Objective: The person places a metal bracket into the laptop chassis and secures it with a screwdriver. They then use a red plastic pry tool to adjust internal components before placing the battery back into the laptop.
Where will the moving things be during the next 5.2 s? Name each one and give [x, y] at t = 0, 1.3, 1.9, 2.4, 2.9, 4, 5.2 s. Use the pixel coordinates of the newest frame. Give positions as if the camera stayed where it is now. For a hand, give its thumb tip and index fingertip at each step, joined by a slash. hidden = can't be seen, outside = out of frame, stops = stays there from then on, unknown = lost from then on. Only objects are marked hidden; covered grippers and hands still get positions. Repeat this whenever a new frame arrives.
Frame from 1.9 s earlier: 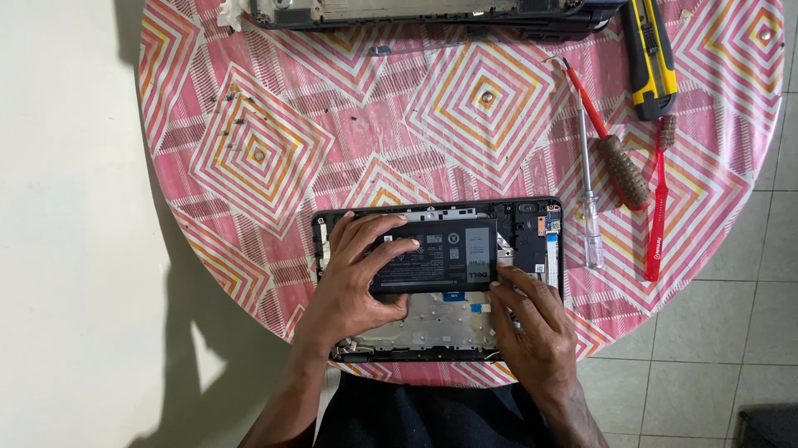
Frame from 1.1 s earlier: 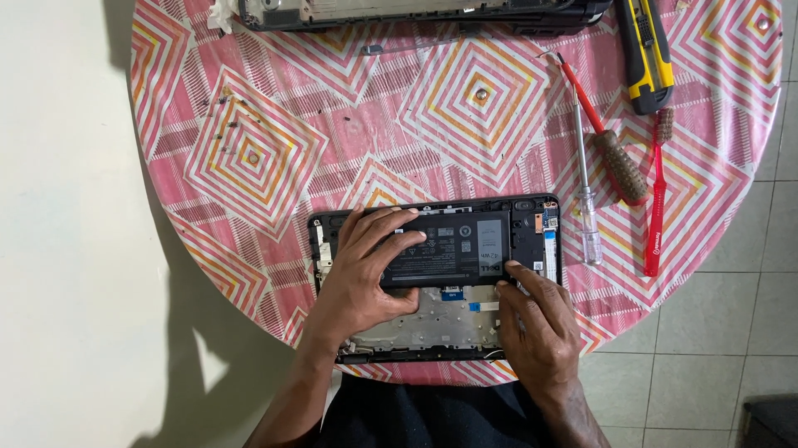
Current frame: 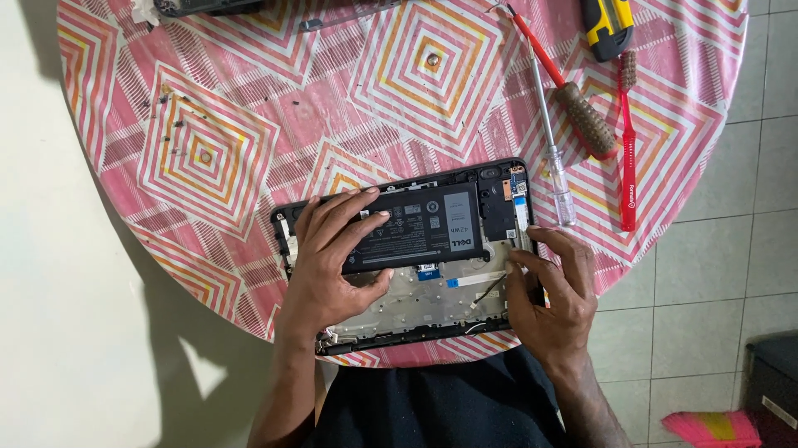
black Dell laptop battery: [407, 227] [414, 269] [404, 250] [404, 246] [401, 241] [401, 233] [403, 255]
left hand: [390, 266]/[387, 215] [348, 302]/[354, 291] [343, 272]/[340, 242] [374, 295]/[322, 239] [371, 293]/[318, 242] [371, 283]/[316, 225] [342, 315]/[326, 301]
right hand: [514, 263]/[516, 252] [510, 237]/[522, 233] [471, 289]/[471, 262] [480, 276]/[478, 264] [481, 269]/[488, 250] [474, 263]/[485, 251] [491, 273]/[503, 267]

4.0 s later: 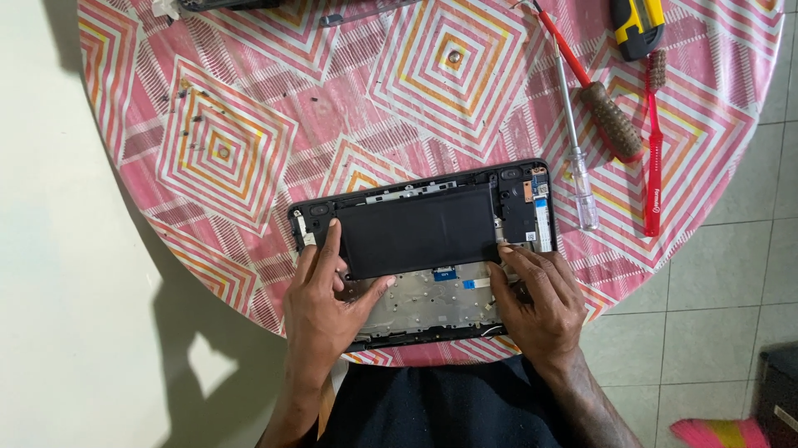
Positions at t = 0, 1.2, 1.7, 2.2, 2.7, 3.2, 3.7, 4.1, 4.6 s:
black Dell laptop battery: [418, 231] [420, 253] [399, 296] [421, 250] [428, 240] stops
left hand: [386, 281]/[333, 221] [357, 312]/[342, 299] [314, 313]/[313, 303] [368, 272]/[323, 224] [376, 284]/[367, 265] [375, 284]/[349, 266] [365, 284]/[346, 269] [348, 281]/[344, 268] [342, 281]/[345, 272]
right hand: [491, 264]/[503, 252] [508, 275]/[521, 269] [465, 324]/[513, 287] [467, 289]/[478, 255] [466, 275]/[479, 256] [473, 278]/[477, 254] [484, 277]/[489, 262] [488, 269]/[491, 260] [488, 267]/[494, 270]

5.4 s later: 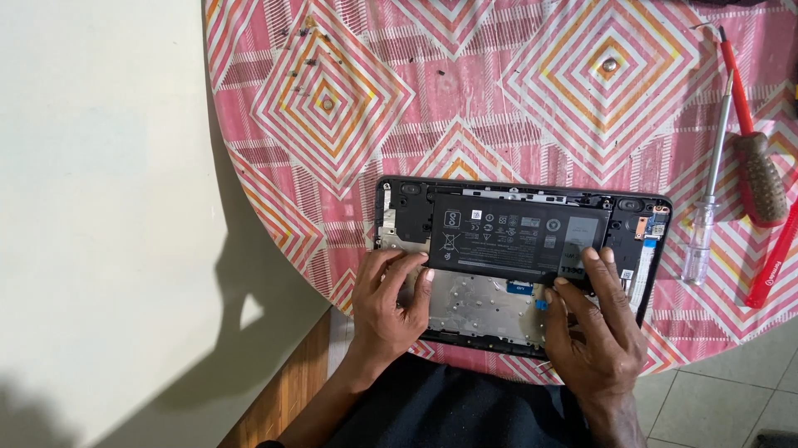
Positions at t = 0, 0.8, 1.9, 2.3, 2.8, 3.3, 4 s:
black Dell laptop battery: [517, 241] [516, 239] [529, 238] [528, 237] [536, 241] stops
left hand: [426, 271]/[423, 255] [426, 267]/[420, 248] [531, 283]/[552, 225] [535, 278]/[536, 234] [544, 276]/[533, 232] [548, 274]/[539, 232] [528, 279]/[534, 228]
right hand: [559, 290]/[560, 286] [568, 283]/[562, 269] [609, 303]/[615, 292] [601, 306]/[612, 285] [605, 313]/[620, 289] [611, 307]/[630, 285] [650, 311]/[672, 311]

